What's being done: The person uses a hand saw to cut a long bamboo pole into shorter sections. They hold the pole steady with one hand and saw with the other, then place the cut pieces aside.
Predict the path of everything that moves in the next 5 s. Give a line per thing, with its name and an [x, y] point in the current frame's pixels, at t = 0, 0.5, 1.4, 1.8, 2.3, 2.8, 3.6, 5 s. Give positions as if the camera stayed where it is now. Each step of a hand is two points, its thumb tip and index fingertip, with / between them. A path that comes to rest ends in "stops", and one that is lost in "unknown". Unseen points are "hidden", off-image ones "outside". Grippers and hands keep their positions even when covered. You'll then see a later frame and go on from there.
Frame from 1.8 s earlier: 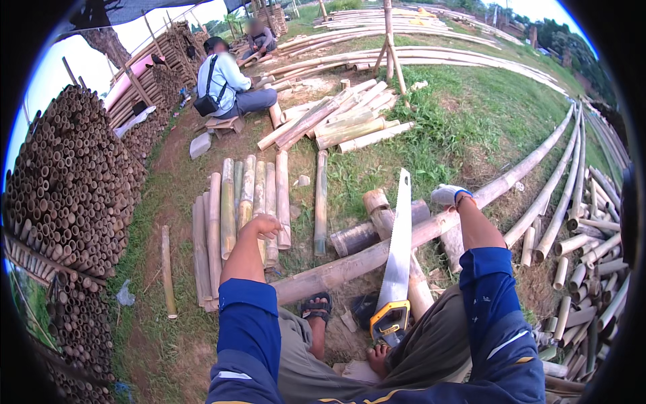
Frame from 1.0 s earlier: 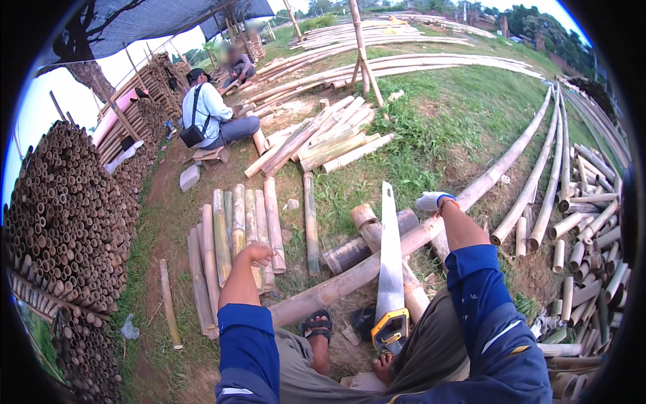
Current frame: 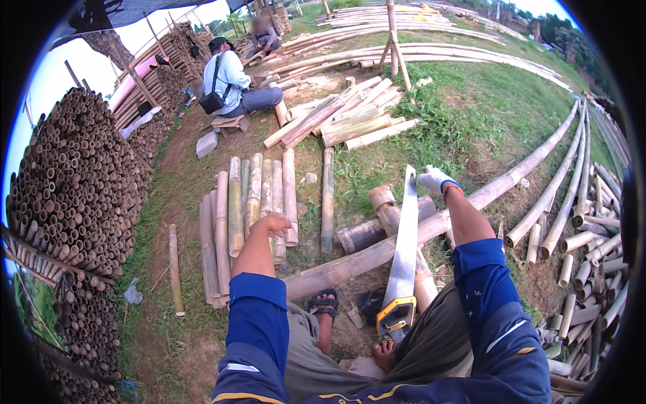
right hand: [417, 180]/[424, 174] [405, 169]/[403, 169] [407, 166]/[408, 171] [406, 164]/[411, 174] [408, 162]/[409, 164] [411, 166]/[410, 164] [409, 163]/[409, 163] [411, 172]/[415, 165]

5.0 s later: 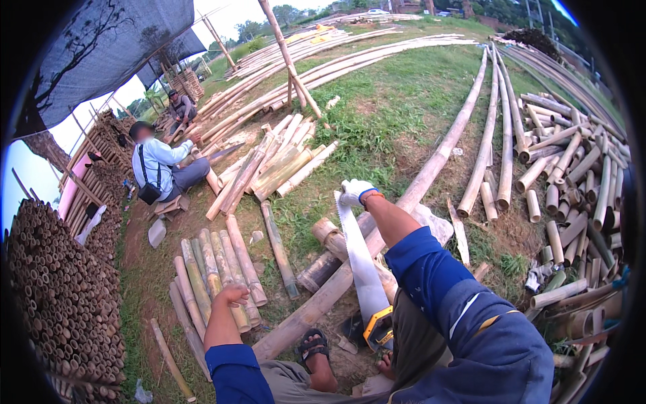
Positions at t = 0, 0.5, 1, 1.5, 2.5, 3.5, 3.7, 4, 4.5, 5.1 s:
left hand: [248, 291]/[247, 291] [237, 305]/[236, 305] [246, 294]/[245, 295] [248, 292]/[247, 292] [251, 291]/[250, 291] [249, 293]/[248, 293] [258, 281]/[257, 281] [248, 294]/[247, 294] stops
right hand: [342, 195]/[344, 187] [336, 223]/[339, 222] [353, 215]/[357, 213] [351, 210]/[355, 208] [361, 209]/[370, 209] [360, 211]/[367, 210] [375, 197]/[381, 196] [342, 199]/[345, 192] [337, 194]/[343, 198] [354, 213]/[360, 210]

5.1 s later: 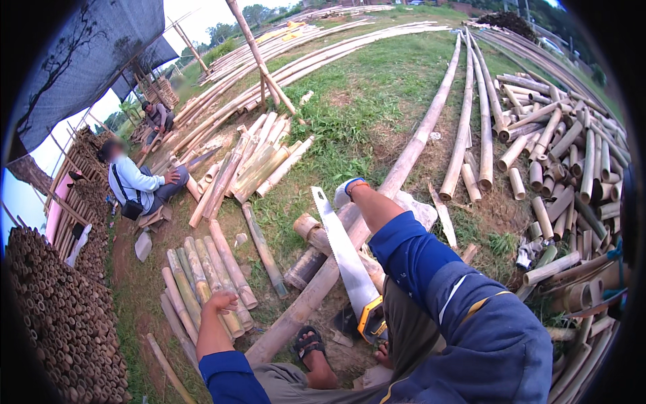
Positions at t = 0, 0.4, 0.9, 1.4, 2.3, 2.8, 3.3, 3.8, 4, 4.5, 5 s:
right hand: [337, 204]/[343, 200] [336, 203]/[342, 200] [346, 200]/[354, 198] [339, 197]/[349, 195] [355, 202]/[365, 200] [344, 200]/[352, 198] [346, 198]/[355, 195] [359, 190]/[370, 188] [347, 198]/[360, 196] [344, 202]/[354, 201] [352, 195]/[363, 196]

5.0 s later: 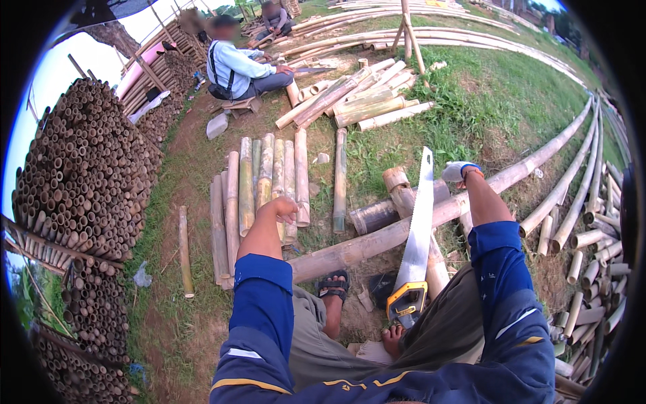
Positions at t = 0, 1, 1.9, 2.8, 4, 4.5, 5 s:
hand saw with yellow and black handle: [417, 247] [417, 247] [426, 233] [398, 239] [363, 264] stops
left hand: [297, 210]/[297, 210] [324, 202]/[324, 206] [297, 206]/[296, 207] [366, 157]/[365, 156] [312, 195]/[308, 202] [313, 194]/[302, 201] [312, 198]/[301, 205]
right hand: [442, 175]/[450, 182] [485, 183]/[495, 193] [418, 140]/[417, 145] [379, 137]/[372, 140] [448, 189]/[454, 190] [452, 187]/[460, 189] [450, 196]/[457, 194]

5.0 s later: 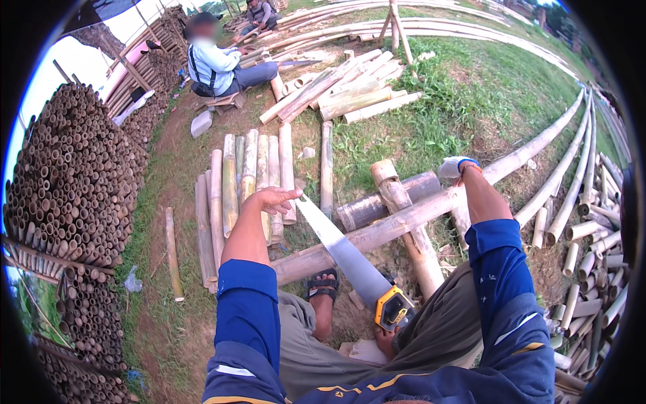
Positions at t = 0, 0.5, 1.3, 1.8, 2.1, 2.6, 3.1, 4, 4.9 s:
hand saw with yellow and black handle: [353, 264] [342, 262] [349, 261] [363, 255] [352, 260] [362, 257] [353, 258] [328, 228] [330, 238]
left hand: [301, 192]/[290, 199] [288, 193]/[279, 201] [297, 189]/[289, 198] [315, 183]/[306, 189] [303, 189]/[293, 197] [315, 185]/[308, 193] [305, 186]/[306, 200] [247, 148]/[260, 161] [240, 171]/[259, 173]
right hand: [446, 186]/[454, 183] [426, 172]/[435, 178] [437, 169]/[444, 174] [466, 184]/[473, 180] [442, 173]/[453, 181] [456, 171]/[466, 180] [443, 171]/[452, 179] [442, 169]/[454, 175] [393, 165]/[392, 157]

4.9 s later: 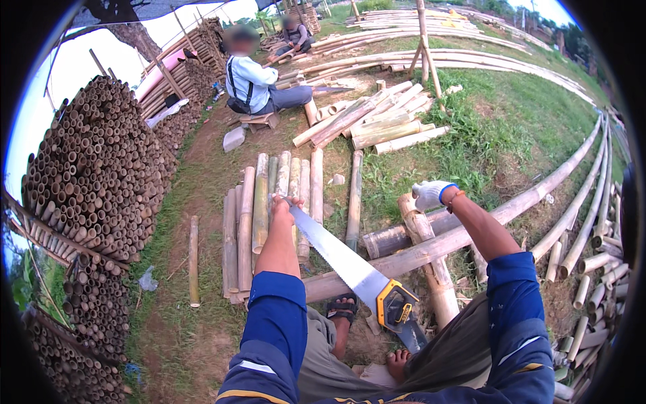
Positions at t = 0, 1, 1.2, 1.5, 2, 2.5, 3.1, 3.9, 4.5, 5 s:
hand saw with yellow and black handle: [351, 267] [354, 274] [371, 258] [399, 251] [432, 271] [449, 279] [436, 285] [436, 291] stops
long thick bamboo pole: [457, 237] [457, 237] [457, 237] [457, 237] [457, 237] [477, 239] [486, 239] [493, 229] [490, 225] [475, 221]
left hand: [271, 194]/[289, 198] [271, 203]/[290, 206] [285, 187]/[305, 189] [309, 162]/[331, 165] [349, 188]/[360, 197] [403, 240]/[392, 243] [413, 269]/[398, 245] [411, 275]/[396, 249] stops
right hand: [417, 201]/[416, 194] [419, 316]/[424, 300] [431, 315]/[434, 300] [465, 312]/[451, 294] [469, 335]/[466, 311] [458, 334]/[463, 319] [441, 332]/[445, 317] [441, 337]/[448, 315] [440, 339]/[453, 318] [441, 343]/[452, 324]

